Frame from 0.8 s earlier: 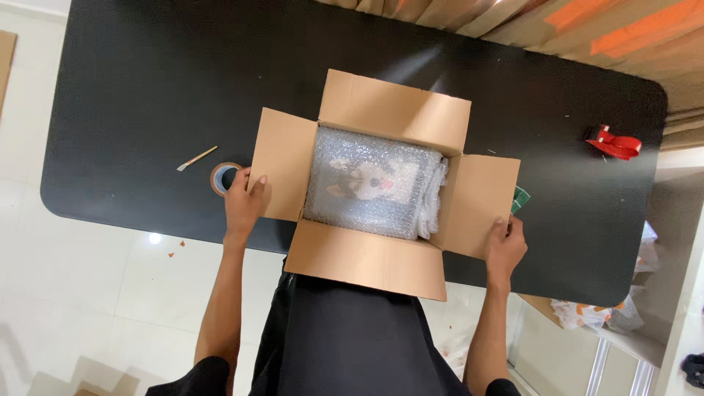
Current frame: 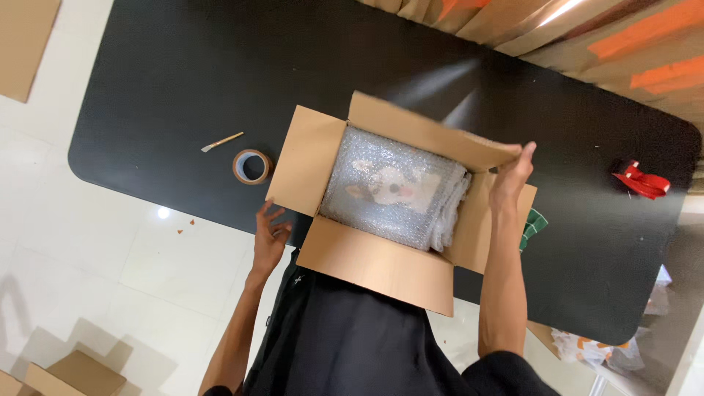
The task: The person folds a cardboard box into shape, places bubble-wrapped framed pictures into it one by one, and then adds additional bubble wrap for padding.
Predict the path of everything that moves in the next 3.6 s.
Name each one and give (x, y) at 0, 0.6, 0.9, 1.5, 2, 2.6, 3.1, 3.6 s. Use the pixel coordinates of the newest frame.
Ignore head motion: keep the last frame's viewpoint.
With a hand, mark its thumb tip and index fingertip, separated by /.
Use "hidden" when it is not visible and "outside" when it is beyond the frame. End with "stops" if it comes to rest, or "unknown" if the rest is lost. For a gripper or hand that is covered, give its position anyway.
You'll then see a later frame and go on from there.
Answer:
brown cardboard box: (396, 192) (403, 194) (403, 195) (402, 190) (403, 190) (407, 191) stops
left hand: (288, 226)/(271, 199) (325, 224)/(306, 198) (324, 197)/(299, 187) (314, 222)/(312, 224) (338, 246)/(345, 230) (310, 233)/(331, 229) (328, 226)/(328, 221) (347, 183)/(334, 164)
right hand: (531, 146)/(501, 148) (470, 199)/(462, 197) (472, 199)/(467, 193) (500, 145)/(516, 126) (490, 159)/(509, 143) (536, 232)/(519, 209) (468, 214)/(457, 211) (463, 206)/(488, 190)

